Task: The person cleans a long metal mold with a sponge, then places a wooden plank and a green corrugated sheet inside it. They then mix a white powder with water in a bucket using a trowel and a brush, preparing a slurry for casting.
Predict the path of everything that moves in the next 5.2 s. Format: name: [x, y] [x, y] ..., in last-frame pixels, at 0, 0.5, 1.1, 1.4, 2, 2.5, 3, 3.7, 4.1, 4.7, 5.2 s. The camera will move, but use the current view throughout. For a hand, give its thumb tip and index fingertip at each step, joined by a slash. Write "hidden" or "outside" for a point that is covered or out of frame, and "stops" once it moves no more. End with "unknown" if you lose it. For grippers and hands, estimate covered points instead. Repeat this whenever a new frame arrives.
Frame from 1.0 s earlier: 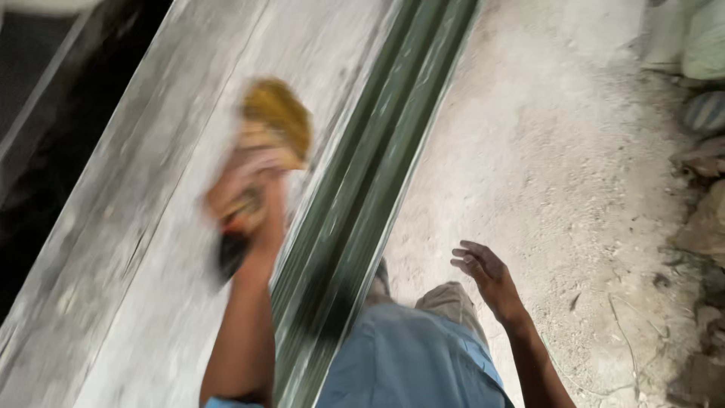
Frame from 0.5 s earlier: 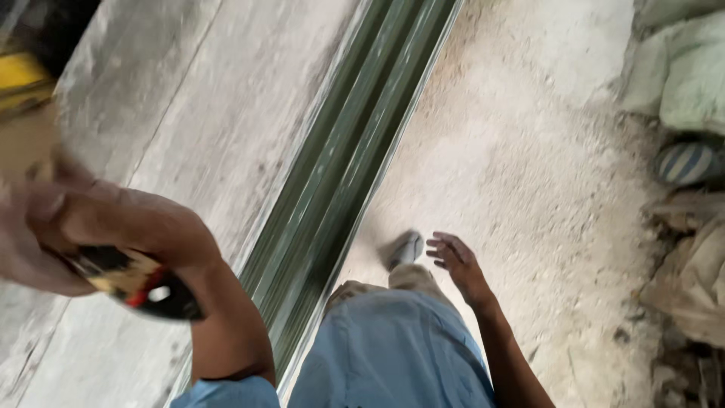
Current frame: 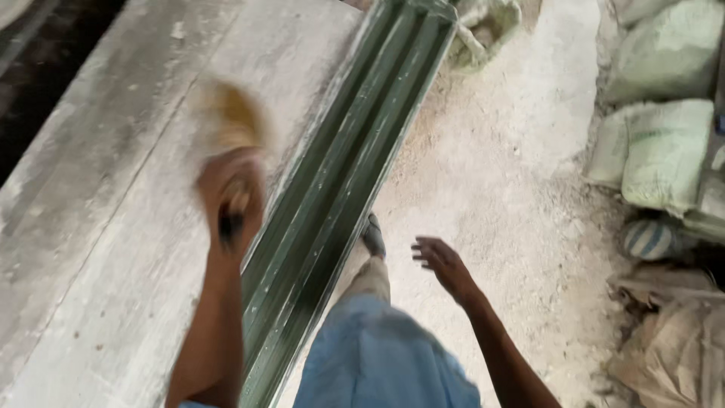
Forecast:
paintbrush with yellow bristles and black-tipped handle: [233, 164] [354, 31] [430, 28] [423, 30] [400, 64] [383, 120] [339, 206] [230, 404] outside outside outside
left hand: [252, 154]/[248, 146] [347, 9]/[347, 2] [434, 37]/[433, 11] [437, 31]/[435, 21] [412, 62]/[408, 53] [394, 115]/[389, 104] [350, 203]/[344, 190] outside/[231, 387] outside outside outside
right hand: [424, 251]/[417, 242] [433, 174]/[425, 171] [471, 129]/[461, 131] [479, 129]/[468, 131] [475, 127]/[464, 127] [445, 180]/[436, 181] [424, 258]/[415, 251] [362, 406]/[354, 396] outside outside outside

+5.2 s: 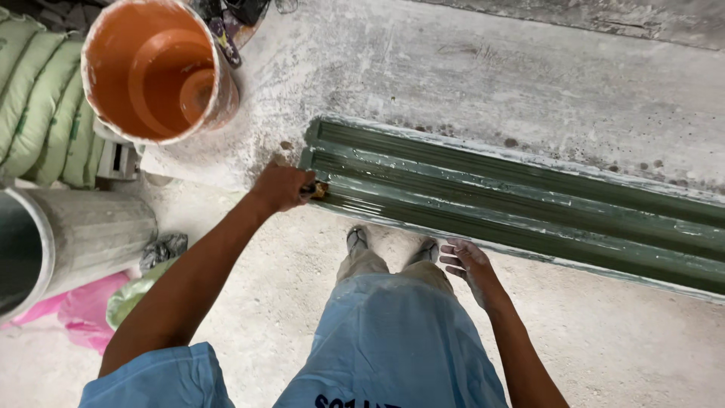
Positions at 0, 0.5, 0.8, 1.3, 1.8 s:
paintbrush with yellow bristles and black-tipped handle: [313, 189] [314, 195] [339, 214] [470, 248] [637, 280]
left hand: [307, 202]/[313, 178] [317, 193]/[330, 188] [336, 208]/[355, 207] [469, 241]/[484, 236] [631, 272]/[665, 270]
right hand: [460, 247]/[448, 241] [467, 246]/[459, 241] [478, 273]/[472, 268] [517, 299]/[508, 292] [630, 373]/[613, 356]

